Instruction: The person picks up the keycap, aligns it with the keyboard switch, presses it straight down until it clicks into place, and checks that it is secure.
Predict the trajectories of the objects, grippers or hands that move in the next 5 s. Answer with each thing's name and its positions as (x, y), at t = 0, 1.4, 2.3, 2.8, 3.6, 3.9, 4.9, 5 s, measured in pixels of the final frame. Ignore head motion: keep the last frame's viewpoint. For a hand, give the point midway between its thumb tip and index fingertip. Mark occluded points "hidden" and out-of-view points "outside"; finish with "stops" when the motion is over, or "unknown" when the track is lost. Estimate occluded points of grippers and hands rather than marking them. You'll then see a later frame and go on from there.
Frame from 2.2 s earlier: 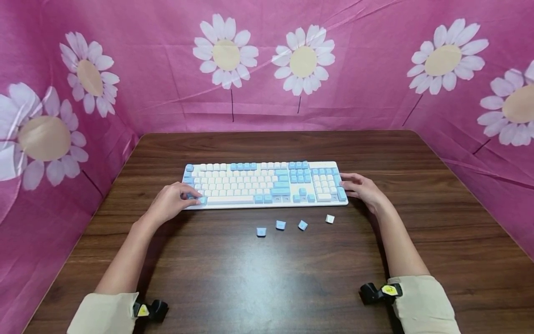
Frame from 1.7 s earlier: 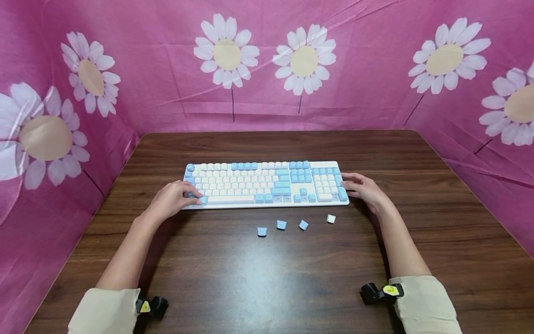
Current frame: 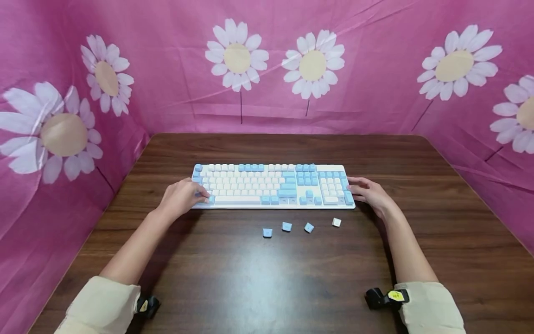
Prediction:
light blue keycap: (210, 199) (213, 192) (212, 186) (213, 186) (210, 191) stops
left hand: (211, 201) (212, 197) (213, 188) (214, 186) (213, 189) (213, 190) (211, 194) (211, 195)

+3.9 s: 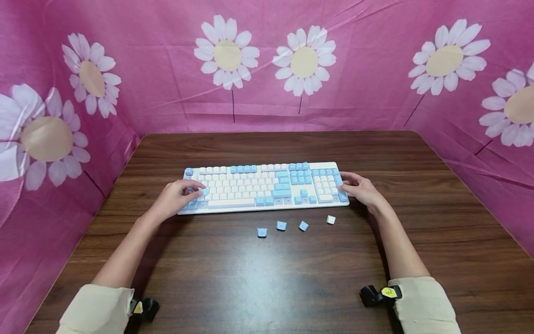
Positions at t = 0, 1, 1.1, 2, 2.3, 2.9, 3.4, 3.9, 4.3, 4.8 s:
light blue keycap: (204, 191) (202, 194) (202, 195) (203, 204) stops
left hand: (205, 191) (203, 195) (203, 196) (204, 206) (204, 206) (204, 206) (205, 208) (198, 190) (188, 177) (188, 180)

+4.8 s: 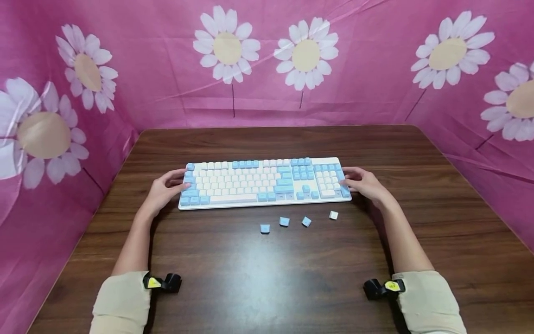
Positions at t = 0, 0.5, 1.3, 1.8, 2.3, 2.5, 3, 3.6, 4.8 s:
light blue keycap: (264, 228) (264, 228) (264, 228) (264, 229) (265, 229) (265, 230) (267, 224) (272, 211) (281, 196)
right hand: (349, 175) (341, 164) (274, 220) (268, 232) (268, 234) (268, 234) (270, 228) (276, 215) (285, 198)

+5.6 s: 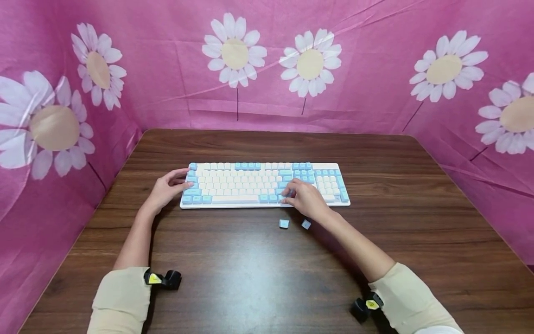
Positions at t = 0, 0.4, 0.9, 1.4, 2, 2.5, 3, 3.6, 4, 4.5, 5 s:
right hand: (287, 200) (289, 200) (289, 200) (291, 203) (290, 202) (290, 199) (294, 209) (291, 228) stops

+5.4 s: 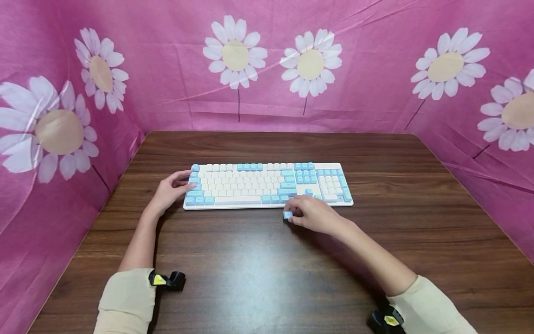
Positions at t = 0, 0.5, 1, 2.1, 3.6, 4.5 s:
light blue keycap: (288, 215) (293, 203) (296, 197) stops
right hand: (292, 219) (298, 205) (300, 200) stops

